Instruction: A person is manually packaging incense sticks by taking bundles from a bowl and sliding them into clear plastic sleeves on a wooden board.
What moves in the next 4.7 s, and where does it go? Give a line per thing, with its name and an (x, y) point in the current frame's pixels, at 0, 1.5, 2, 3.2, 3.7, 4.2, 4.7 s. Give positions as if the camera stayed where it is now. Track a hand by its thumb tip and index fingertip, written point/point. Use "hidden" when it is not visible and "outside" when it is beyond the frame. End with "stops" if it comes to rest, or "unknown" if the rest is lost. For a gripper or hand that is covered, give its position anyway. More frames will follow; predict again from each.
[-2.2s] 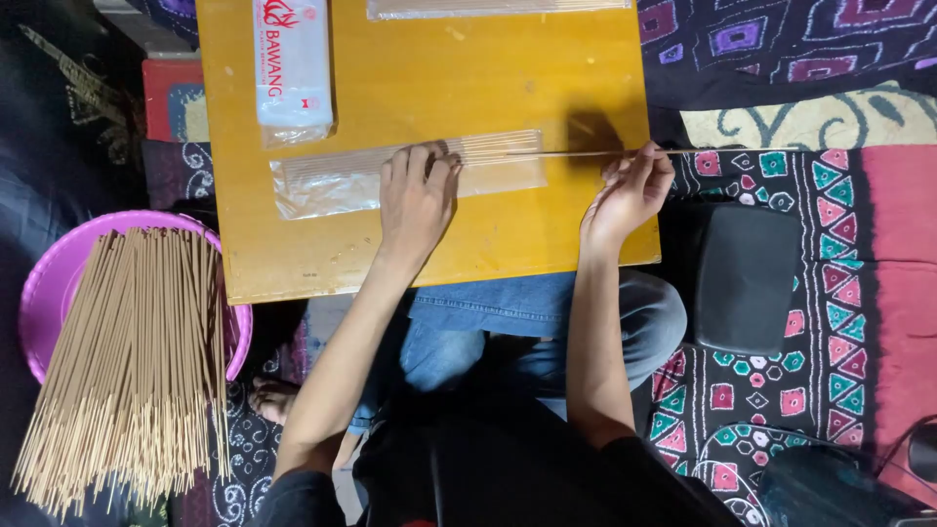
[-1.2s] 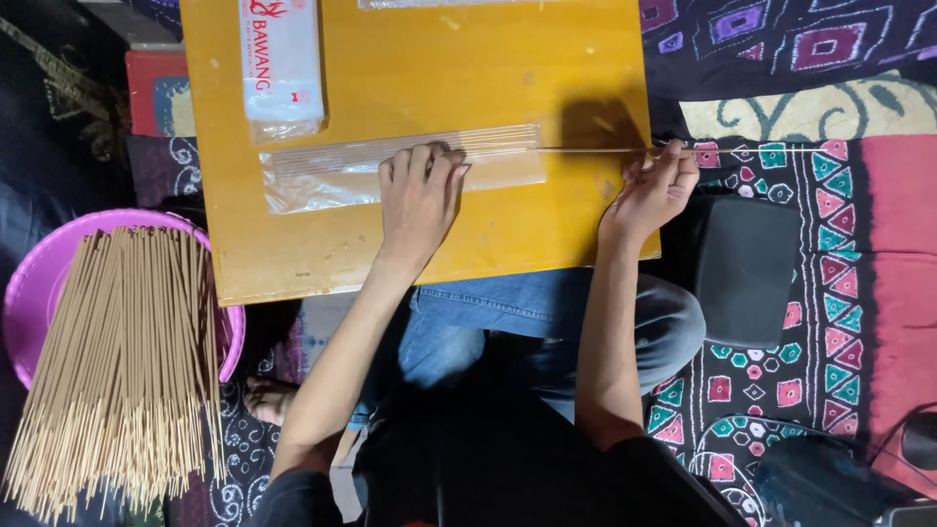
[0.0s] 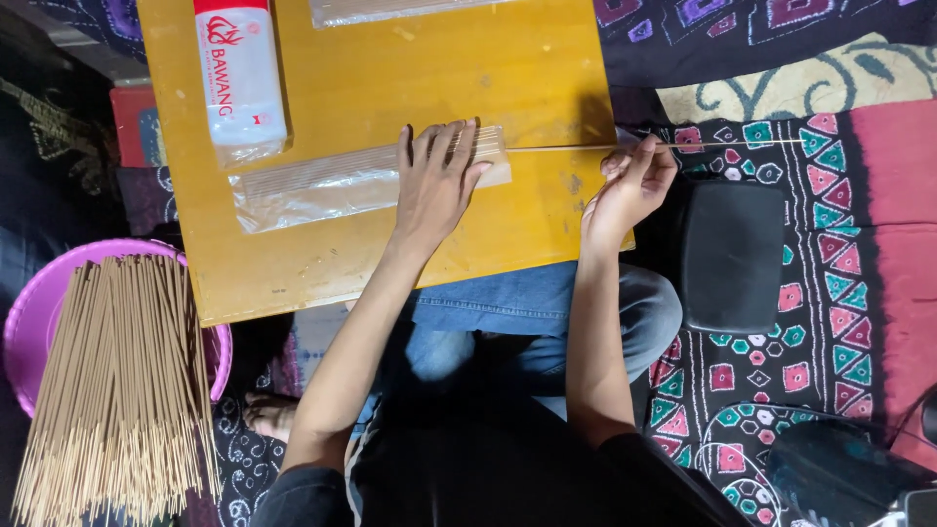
clear plastic sleeve of incense sticks: (370, 179) (377, 189) stops
single incense stick: (653, 145) (590, 148) (526, 158) (499, 172) (434, 181) (406, 191) (400, 191)
left hand: (488, 162)/(475, 121) (487, 181)/(490, 168) (506, 209)/(505, 190) (501, 211)/(502, 186) (500, 210)/(500, 187) (507, 213)/(503, 197) (502, 213)/(505, 197)
right hand: (652, 145)/(652, 149) (600, 143)/(609, 145) (557, 155)/(557, 155) (587, 160)/(638, 148) (587, 149)/(574, 153) (560, 157)/(540, 172) (555, 165)/(547, 163)

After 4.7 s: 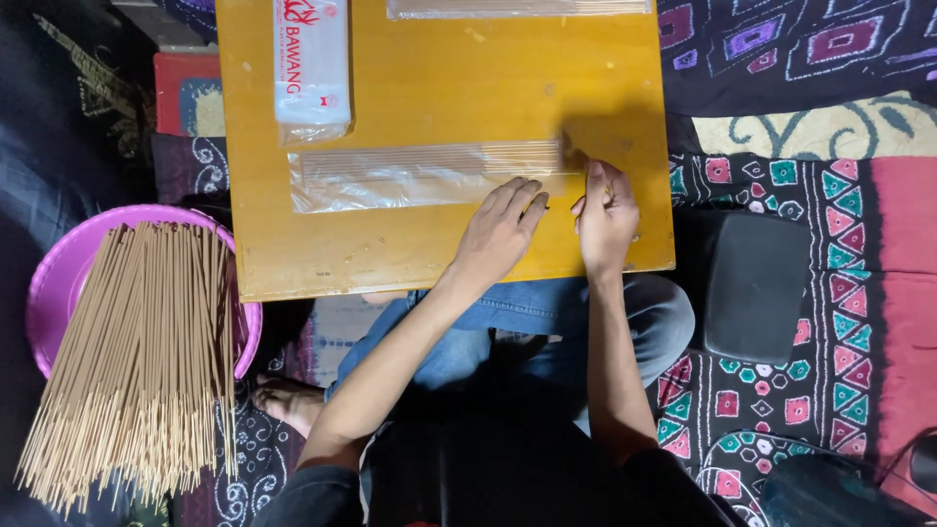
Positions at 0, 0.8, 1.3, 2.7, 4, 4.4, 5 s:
left hand: (542, 206)/(546, 192) (479, 191)/(486, 180) (480, 195)/(481, 191) (425, 190)/(408, 164) (413, 188)/(401, 155) stops
right hand: (598, 167)/(587, 166) (587, 168)/(586, 164) (514, 183)/(508, 175) (458, 188)/(457, 185) (444, 184)/(434, 159) (446, 185)/(432, 164) (430, 202)/(433, 160)

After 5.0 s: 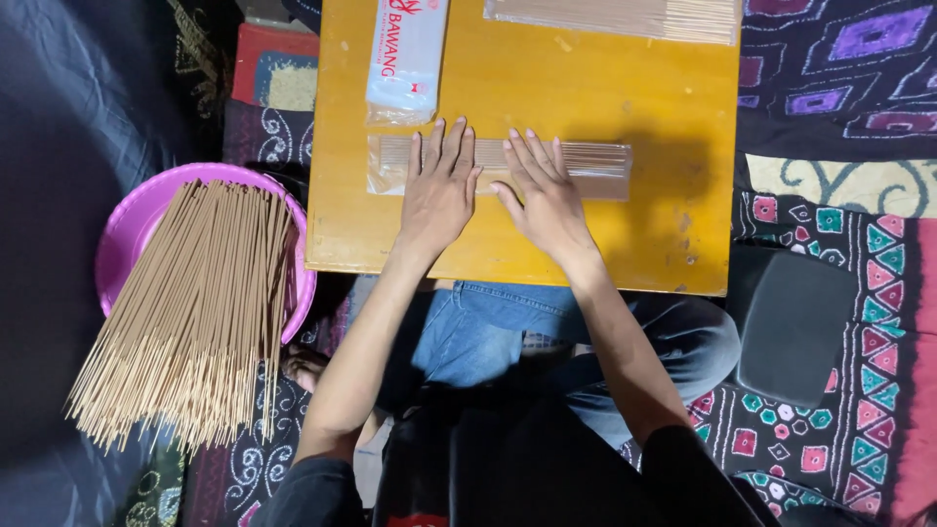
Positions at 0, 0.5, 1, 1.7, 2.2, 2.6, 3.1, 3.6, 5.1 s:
left hand: (481, 169)/(472, 130) (494, 177)/(495, 137) (544, 176)/(542, 129) (562, 182)/(548, 135) (561, 181)/(548, 135) (561, 182)/(549, 135) (557, 184)/(549, 135) (508, 189)/(515, 172) (451, 181)/(448, 147)
right hand: (492, 184)/(503, 143) (496, 190)/(494, 153) (604, 180)/(657, 146) (621, 172)/(671, 137) (626, 165)/(676, 124) (626, 160)/(663, 123) (561, 177)/(562, 152) (529, 189)/(517, 181) (504, 185)/(508, 156)

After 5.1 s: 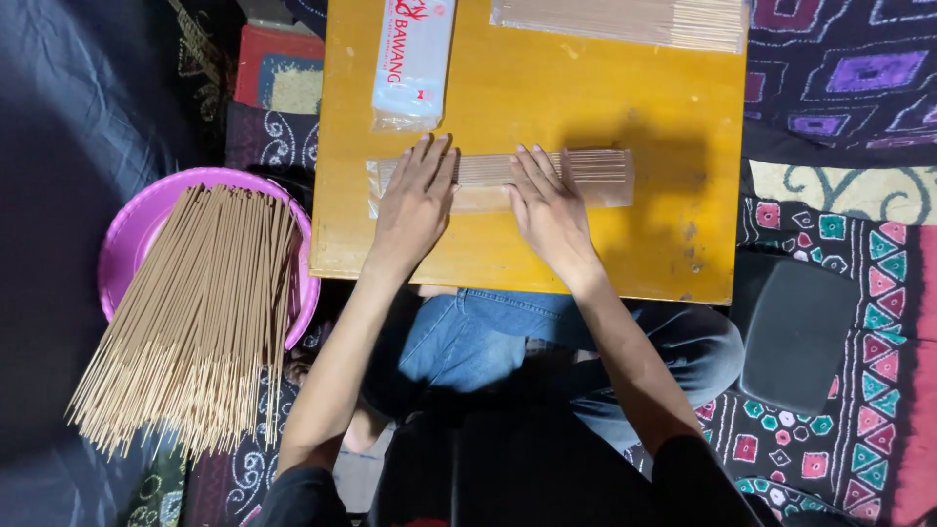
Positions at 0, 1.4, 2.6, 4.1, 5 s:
left hand: (456, 182)/(454, 148) (447, 188)/(433, 140) (487, 186)/(475, 138) (464, 190)/(454, 145) (491, 197)/(497, 162)
right hand: (508, 187)/(513, 158) (504, 190)/(501, 152) (499, 185)/(506, 142) (485, 205)/(478, 174) (509, 181)/(513, 139)

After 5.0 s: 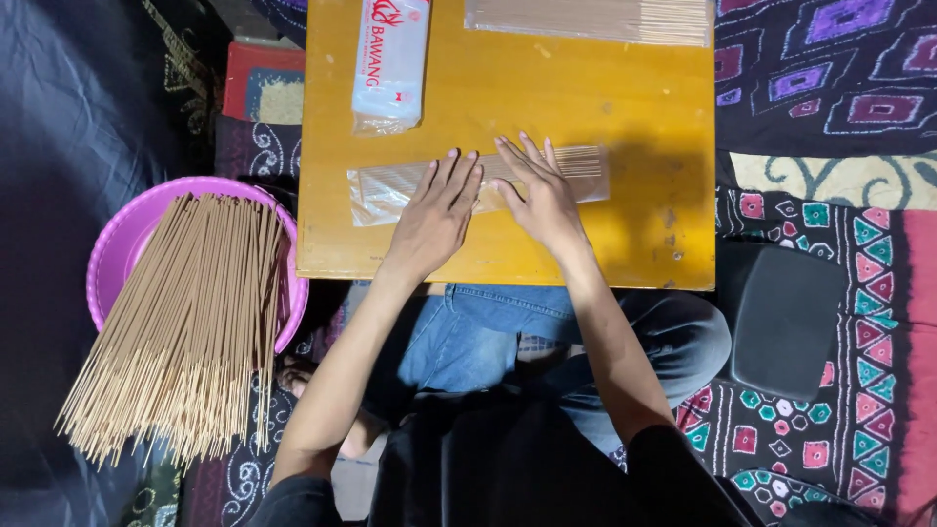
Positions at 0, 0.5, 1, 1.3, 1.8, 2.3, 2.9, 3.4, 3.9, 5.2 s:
left hand: (476, 200)/(480, 166) (475, 200)/(473, 166) (474, 197)/(464, 160) (474, 197)/(463, 158) (420, 184)/(425, 164) (176, 299)/(163, 234) (139, 356)/(93, 331) (148, 372)/(128, 358) (189, 370)/(160, 355) (158, 363)/(144, 355)
right hand: (493, 184)/(495, 143) (484, 192)/(485, 161) (487, 189)/(485, 162) (483, 189)/(476, 160) (446, 178)/(434, 163) (226, 269)/(213, 240) (189, 312)/(161, 289) (207, 309)/(209, 310) (189, 324)/(179, 323) (180, 314)/(178, 323)

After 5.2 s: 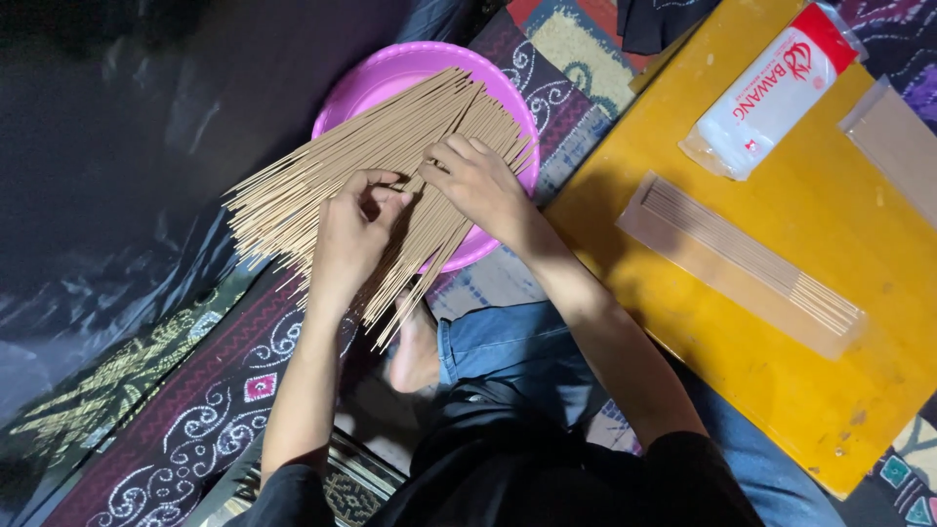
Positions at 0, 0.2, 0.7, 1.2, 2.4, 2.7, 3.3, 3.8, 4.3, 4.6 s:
single incense stick: (413, 187) (439, 192) (704, 159) (870, 272) outside outside (879, 365) (869, 360) outside outside
left hand: (405, 201)/(397, 185) (398, 189)/(398, 181) (510, 204)/(511, 168) (671, 234)/(690, 218) (816, 326)/(839, 290) (811, 324)/(838, 284) (808, 330)/(855, 269) (812, 318)/(857, 261) (816, 317)/(835, 295) (831, 332)/(850, 306)
right hand: (433, 170)/(427, 177) (449, 160)/(444, 166) (609, 163)/(621, 164) (807, 260)/(813, 251) outside outside (894, 371)/(898, 374) (893, 371)/(887, 368) outside outside

